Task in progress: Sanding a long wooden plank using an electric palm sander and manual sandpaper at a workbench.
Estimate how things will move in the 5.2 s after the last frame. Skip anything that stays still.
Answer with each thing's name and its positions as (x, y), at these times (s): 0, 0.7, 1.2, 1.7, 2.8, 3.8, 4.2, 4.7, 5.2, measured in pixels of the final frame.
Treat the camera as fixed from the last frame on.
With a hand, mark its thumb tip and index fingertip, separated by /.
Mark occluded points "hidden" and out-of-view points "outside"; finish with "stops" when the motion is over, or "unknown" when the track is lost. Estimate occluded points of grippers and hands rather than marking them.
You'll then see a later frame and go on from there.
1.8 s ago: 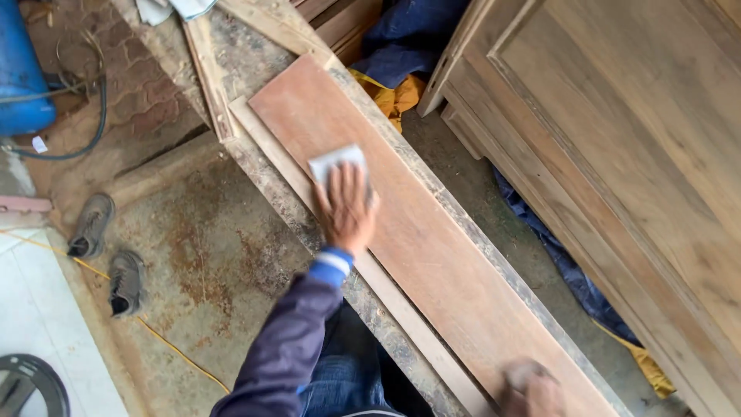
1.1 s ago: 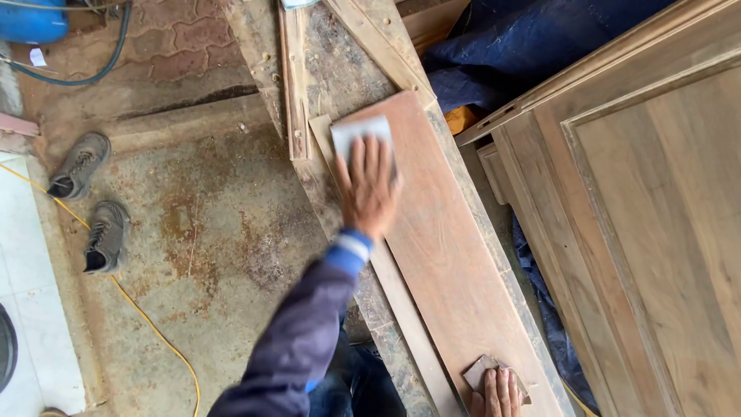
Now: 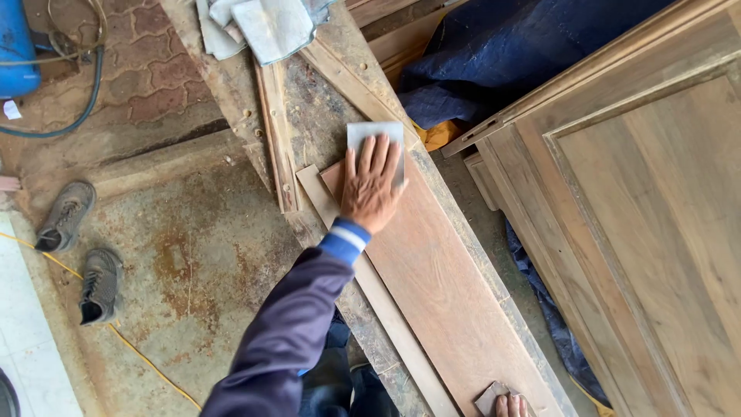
light blue-grey sandpaper pad: (375, 144) (381, 173) (376, 172) (376, 165) (379, 170) (376, 167) (517, 402) (526, 414) (518, 350)
folded brown sandpaper: hidden (528, 406) (453, 312) (491, 384) (489, 363) (480, 297) outside outside outside
left hand: (411, 190)/(399, 150) (418, 212)/(405, 176) (406, 203)/(395, 168) (409, 200)/(398, 164) (411, 202)/(402, 167) (410, 201)/(400, 168) (503, 413)/(526, 393) outside/(540, 415) (528, 391)/(528, 361)

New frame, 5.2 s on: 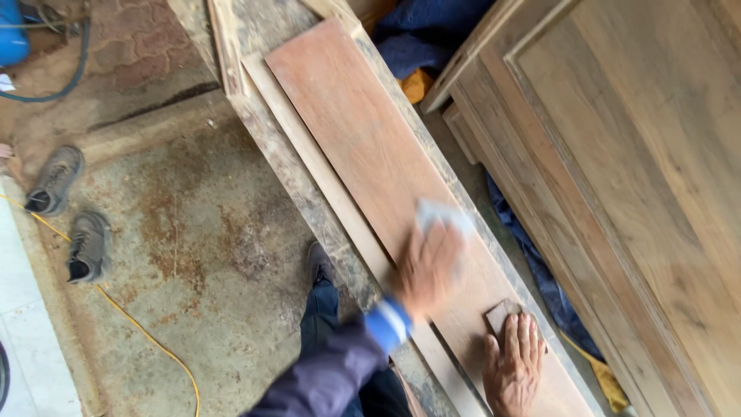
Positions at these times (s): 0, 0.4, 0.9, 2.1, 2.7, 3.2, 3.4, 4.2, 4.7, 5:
light blue-grey sandpaper pad: (443, 225) (354, 121) (382, 183) (310, 78) (274, 47) (324, 41) (409, 176) (466, 266) (336, 70) (332, 67)
folded brown sandpaper: (508, 321) (507, 324) (505, 322) (404, 229) (405, 223) (399, 209) (406, 220) (502, 373) (393, 294) (311, 183)
left hand: (456, 264)/(454, 233) (392, 158)/(377, 122) (408, 218)/(400, 184) (321, 117)/(323, 82) (301, 88)/(291, 47) (350, 92)/(346, 49) (386, 200)/(407, 168) (443, 292)/(475, 272) (329, 107)/(352, 82) (324, 100)/(347, 85)
right hand: (489, 338)/(513, 317) (485, 341)/(511, 320) (485, 339)/(511, 318) (382, 245)/(409, 228) (381, 237)/(409, 222) (376, 223)/(402, 207) (382, 232)/(406, 216) (476, 376)/(506, 373) (377, 308)/(394, 287) (293, 200)/(306, 173)

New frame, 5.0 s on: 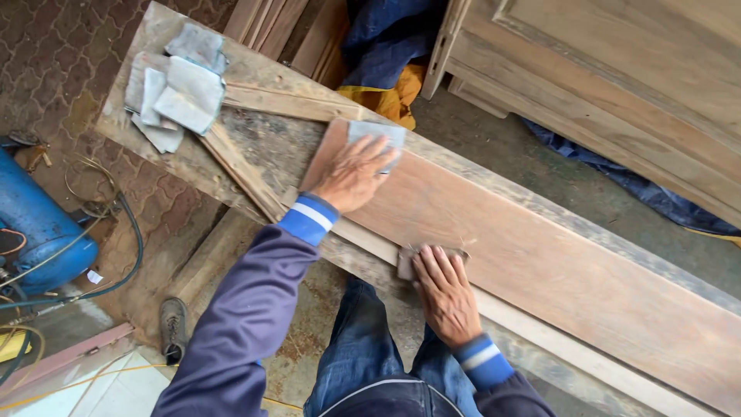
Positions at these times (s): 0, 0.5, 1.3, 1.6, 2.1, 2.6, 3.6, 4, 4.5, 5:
light blue-grey sandpaper pad: (375, 141) (388, 142) (382, 140) (380, 141) (373, 149) (354, 190) (356, 187) (364, 179) (484, 214) (483, 216)
folded brown sandpaper: (424, 262) (376, 231) (629, 242) (476, 179) (547, 215) (367, 143) (507, 190) (574, 226) (634, 251) (700, 279)
left hand: (384, 175)/(396, 149) (401, 173)/(411, 153) (389, 182)/(399, 148) (385, 179)/(396, 147) (382, 192)/(388, 149) (355, 228)/(368, 199) (355, 226)/(372, 190) (384, 219)/(390, 188) (500, 243)/(499, 216) (496, 246)/(495, 219)
right hand: (417, 284)/(415, 256) (371, 260)/(367, 230) (599, 259)/(621, 236) (489, 202)/(487, 171) (557, 236)/(555, 209) (375, 164)/(368, 133) (500, 218)/(505, 183) (585, 250)/(584, 224) (650, 276)/(655, 247) (711, 303)/(719, 276)

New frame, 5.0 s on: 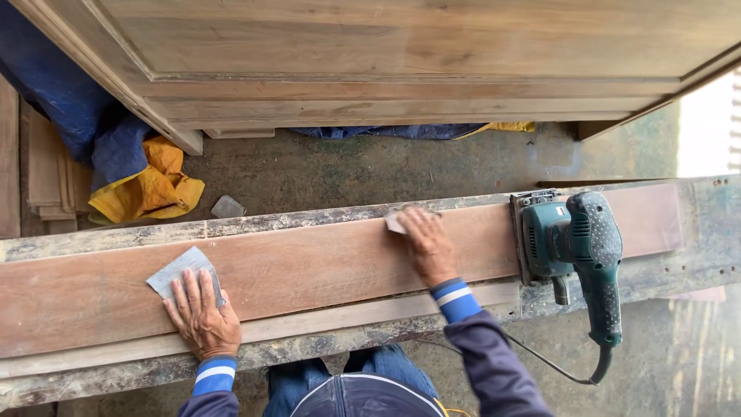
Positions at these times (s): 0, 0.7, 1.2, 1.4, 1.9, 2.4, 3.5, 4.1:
light blue-grey sandpaper pad: (185, 278) (188, 277) (181, 277) (195, 275) (219, 325) outside hidden hidden
folded brown sandpaper: (403, 221) (476, 239) (471, 272) (355, 312) (356, 256) outside hidden hidden
teal electric palm sander: (568, 239) (568, 239) (568, 239) (568, 239) (568, 239) (568, 239) (568, 239) (522, 240)
left hand: (223, 293)/(204, 271) (227, 293)/(206, 270) (221, 291)/(199, 268) (245, 291)/(219, 269) (233, 350)/(235, 322) outside unknown
right hand: (422, 236)/(411, 213) (460, 254)/(467, 236) (453, 286)/(464, 266) (366, 332)/(353, 307) (357, 268)/(359, 253) outside (312, 315)/(327, 297) (528, 284)/(537, 286)

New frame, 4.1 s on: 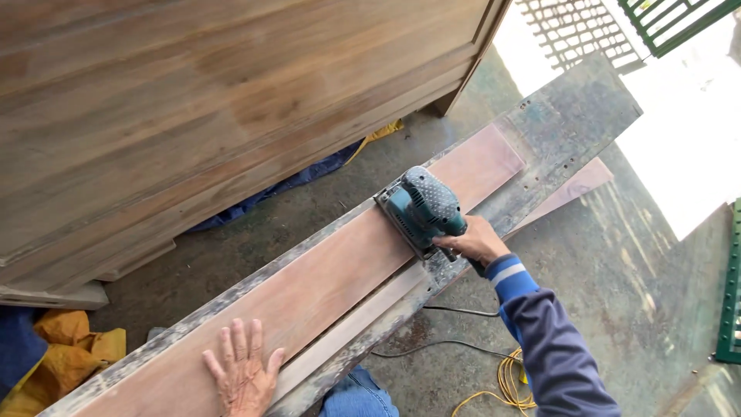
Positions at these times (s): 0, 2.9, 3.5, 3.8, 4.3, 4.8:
light blue-grey sandpaper pad: hidden hidden outside outside (349, 397) (290, 294)
folded brown sandpaper: hidden hidden outside outside (393, 394) (417, 240)
teal electric palm sander: (423, 211) hidden (527, 143) stops
left hand: (282, 355)/(256, 323) outside outside outside (345, 400)/(346, 382) (308, 319)/(293, 279)
right hand: (437, 243)/(448, 240) outside/(304, 395) outside outside (402, 408)/(396, 381) (420, 257)/(416, 235)

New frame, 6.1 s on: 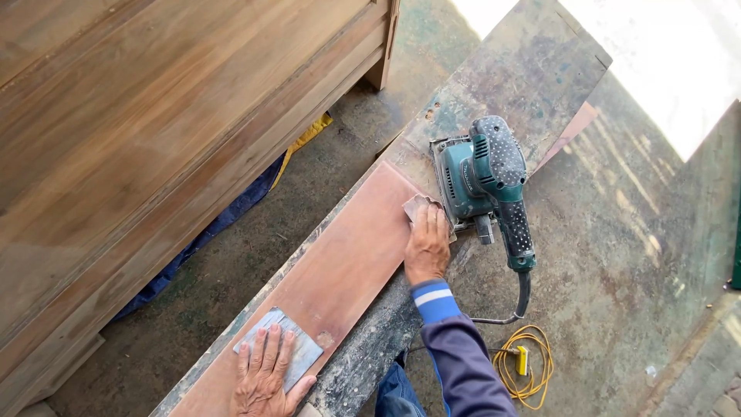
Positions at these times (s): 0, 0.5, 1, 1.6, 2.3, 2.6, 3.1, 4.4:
light blue-grey sandpaper pad: (279, 345) (281, 344) (283, 345) (277, 339) (411, 228) (391, 246) (397, 248) (411, 214)
folded brown sandpaper: (421, 211) (405, 238) (424, 202) (405, 224) (443, 322) (444, 319) (448, 327) (444, 325)
left hand: (315, 380)/(288, 334) (317, 377)/(291, 332) (318, 378)/(291, 332) (313, 372)/(287, 326) (424, 259)/(425, 221) (406, 285)/(407, 242) (406, 281)/(413, 240) (422, 240)/(426, 205)
right hand: (412, 235)/(417, 215) (409, 244)/(416, 222) (415, 225)/(421, 205) (391, 248)/(400, 230) (447, 337)/(450, 314) (450, 339)/(451, 317) (456, 345)/(454, 326) (453, 342)/(449, 324)

